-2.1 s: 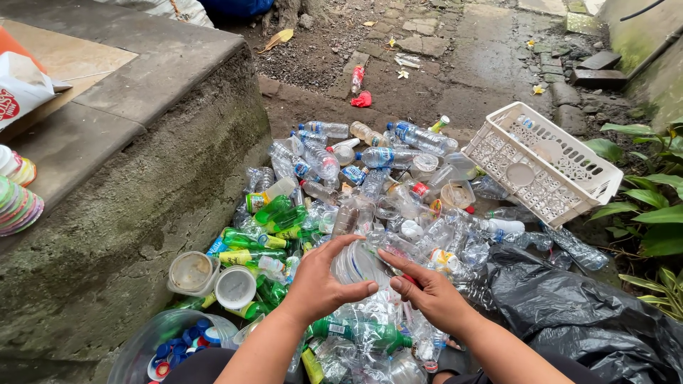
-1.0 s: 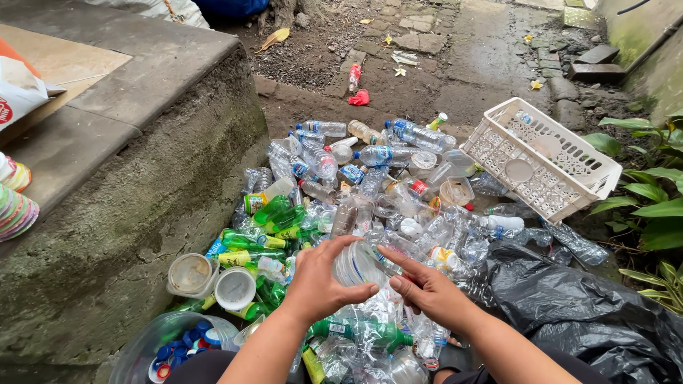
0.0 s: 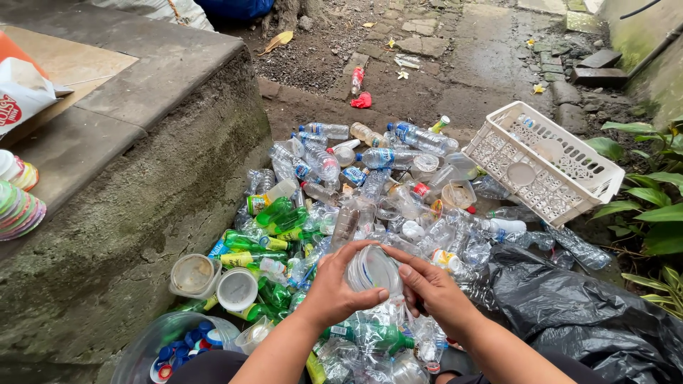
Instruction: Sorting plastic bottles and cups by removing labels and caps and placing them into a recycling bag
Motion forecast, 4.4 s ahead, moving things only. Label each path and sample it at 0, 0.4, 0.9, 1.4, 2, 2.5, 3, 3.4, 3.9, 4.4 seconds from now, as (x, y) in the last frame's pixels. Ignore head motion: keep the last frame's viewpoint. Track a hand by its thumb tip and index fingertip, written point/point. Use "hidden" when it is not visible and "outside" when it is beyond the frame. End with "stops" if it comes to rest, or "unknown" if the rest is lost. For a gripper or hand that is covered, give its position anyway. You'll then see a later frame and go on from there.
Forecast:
stack of clear plastic cups: (370, 272) (370, 272) (377, 274) (366, 291) (369, 318) (366, 301) (376, 291) (378, 284) (363, 263) (351, 269)
red utility knife: hidden hidden hidden hidden hidden hidden (413, 267) (420, 271) (429, 281) (436, 259)
left hand: (382, 298)/(376, 247) (388, 299)/(377, 248) (394, 301)/(379, 249) (372, 320)/(376, 263) (366, 352)/(381, 301) (370, 332)/(379, 281) (390, 322)/(378, 268) (394, 313)/(382, 263) (384, 284)/(356, 243) (329, 227)/(342, 222)
right hand: (402, 270)/(383, 251) (395, 277)/(382, 250) (402, 266)/(388, 243) (402, 287)/(386, 263) (400, 305)/(386, 301) (403, 296)/(384, 285) (385, 283)/(391, 270) (394, 266)/(397, 263) (408, 258)/(410, 254) (411, 270)/(413, 263)

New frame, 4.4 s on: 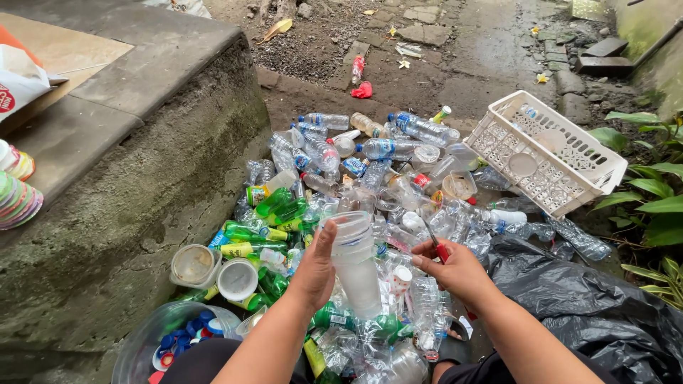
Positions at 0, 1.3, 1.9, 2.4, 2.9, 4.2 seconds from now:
stack of clear plastic cups: (355, 261) (372, 246) (392, 248) (382, 240) (370, 239) outside
red utility knife: (441, 252) (443, 270) (457, 272) (453, 275) (445, 267) (407, 281)
left hand: (333, 219)/(346, 214) (388, 278)/(355, 220) (364, 282)/(348, 239) (362, 260)/(339, 219) (346, 259)/(324, 225) outside
right hand: (415, 262)/(417, 255) (416, 254)/(413, 249) (433, 244)/(431, 238) (442, 224)/(438, 245) (445, 222)/(420, 224) (381, 250)/(370, 255)

